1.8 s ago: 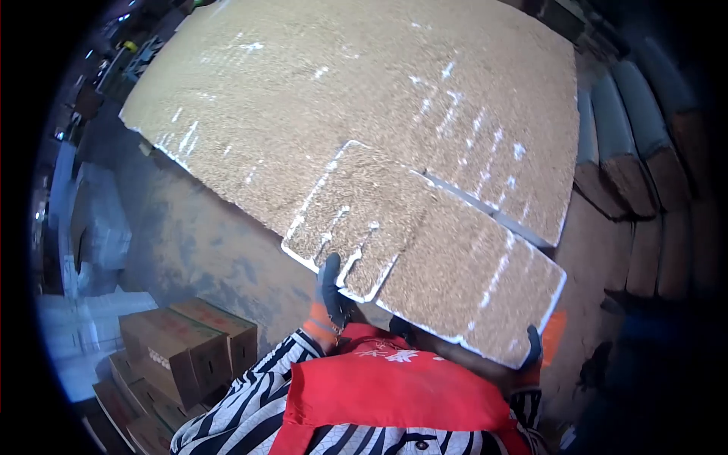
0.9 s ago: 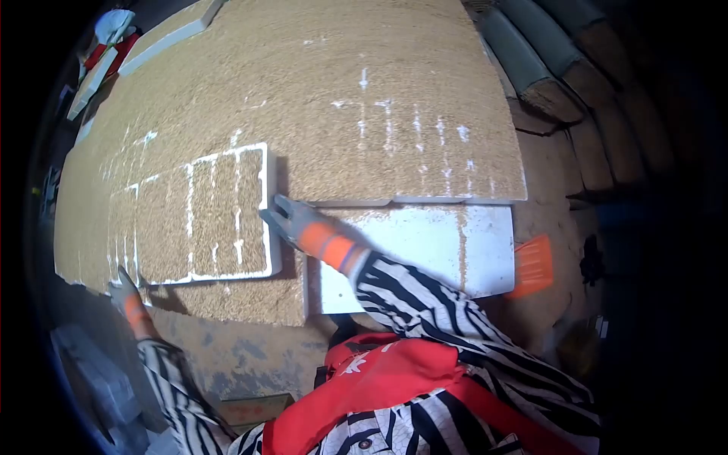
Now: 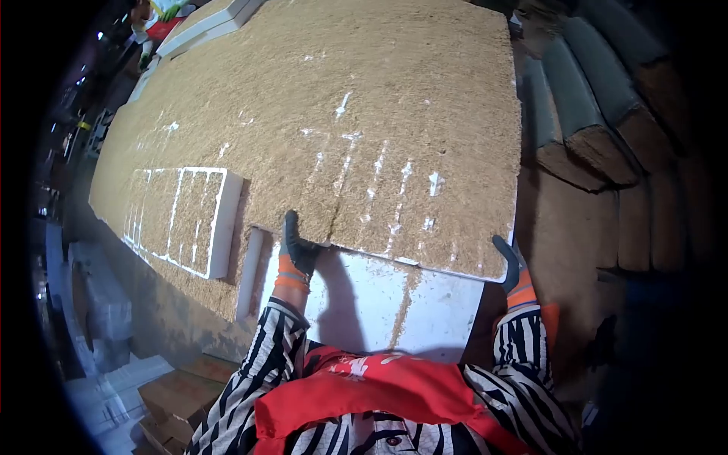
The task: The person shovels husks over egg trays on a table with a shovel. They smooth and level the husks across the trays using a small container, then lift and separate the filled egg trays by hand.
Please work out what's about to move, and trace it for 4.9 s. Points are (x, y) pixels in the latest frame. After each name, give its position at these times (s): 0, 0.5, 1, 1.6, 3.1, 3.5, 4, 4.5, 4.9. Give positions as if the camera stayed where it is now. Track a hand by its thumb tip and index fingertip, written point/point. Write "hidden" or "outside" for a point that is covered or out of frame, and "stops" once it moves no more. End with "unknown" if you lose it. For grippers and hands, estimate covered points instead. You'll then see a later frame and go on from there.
row of husk-filled foam egg trays: (404, 214) (317, 205) (175, 206) (125, 210) stops
row of husk-filled foam egg trays: (415, 131) (415, 131) (415, 131) (415, 131) (233, 120) (203, 125) (174, 121) stops
left hand: (292, 216)/(305, 210) (216, 244)/(228, 233) (116, 229)/(133, 226) (276, 167)/(292, 166) (161, 111)/(173, 121) (146, 132)/(161, 132) (84, 261)/(91, 252) (120, 312)/(124, 309) (104, 278)/(105, 274)
right hand: (497, 240)/(494, 225) (497, 286)/(483, 271) (193, 236)/(223, 214) (533, 178)/(521, 169) (280, 124)/(289, 118) (234, 134)/(267, 130) (84, 257)/(98, 219) (101, 274)/(104, 276) (99, 249)/(102, 251)

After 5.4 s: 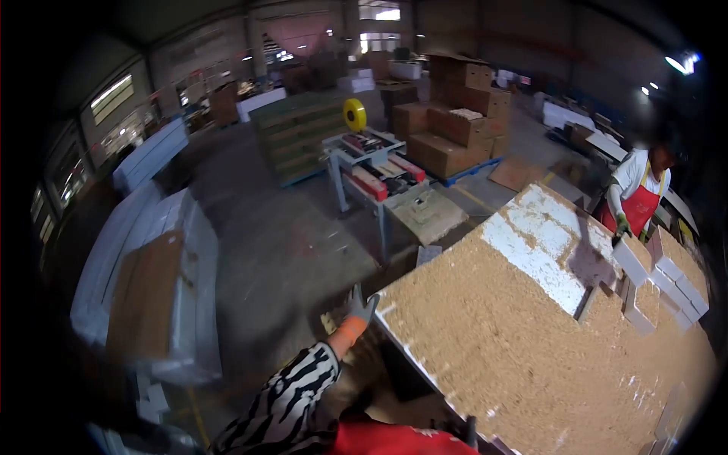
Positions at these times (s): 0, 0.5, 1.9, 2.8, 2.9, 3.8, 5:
row of husk-filled foam egg trays: (438, 347) (434, 341) (603, 451) (611, 449) stops
husk-filled foam egg tray: hidden (467, 271) (467, 271) (467, 271) (467, 271) (462, 257) (511, 295)
husk-filled foam egg tray: hidden (502, 305) (502, 305) (502, 305) (502, 305) (496, 299) (538, 339)
husk-filled foam egg tray: hidden (539, 339) (539, 339) (539, 339) (539, 339) (539, 333) (582, 382)
left hand: (374, 298)/(355, 284) (396, 280)/(401, 283) (606, 416)/(599, 411) (563, 332)/(564, 314) (493, 270)/(483, 252) (449, 249)/(445, 247) (477, 282)/(477, 283)
right hand: (448, 413)/(457, 404) (478, 402)/(481, 399) unknown

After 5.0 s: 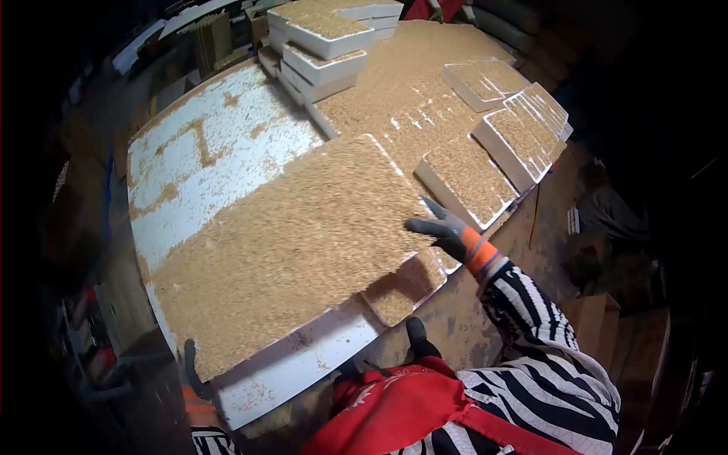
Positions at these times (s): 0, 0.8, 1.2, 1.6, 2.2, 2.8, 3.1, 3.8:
husk-filled foam egg tray: (210, 307) (426, 194) (431, 167) (520, 125) stops
husk-filled foam egg tray: (279, 256) (460, 176) (471, 167) stops
husk-filled foam egg tray: (362, 205) (497, 134) (510, 120) hidden hidden hidden hidden hidden
husk-filled foam egg tray: (398, 290) (398, 290) (398, 290) (398, 290) (398, 290) (373, 265) (405, 203) (382, 115)
left hand: (191, 342)/(194, 329) (411, 236)/(394, 233) (459, 206)/(440, 199) (533, 132)/(494, 140) (345, 280)/(312, 303) (358, 287)/(336, 280) (391, 219)/(365, 221) (374, 120)/(351, 131)
right hand: (414, 225)/(415, 198) (564, 135)/(551, 127) (560, 131)/(552, 126) (576, 140)/(575, 130) (533, 176)/(534, 154) (501, 156)/(501, 137) (506, 159)/(506, 139) (513, 161)/(510, 140)

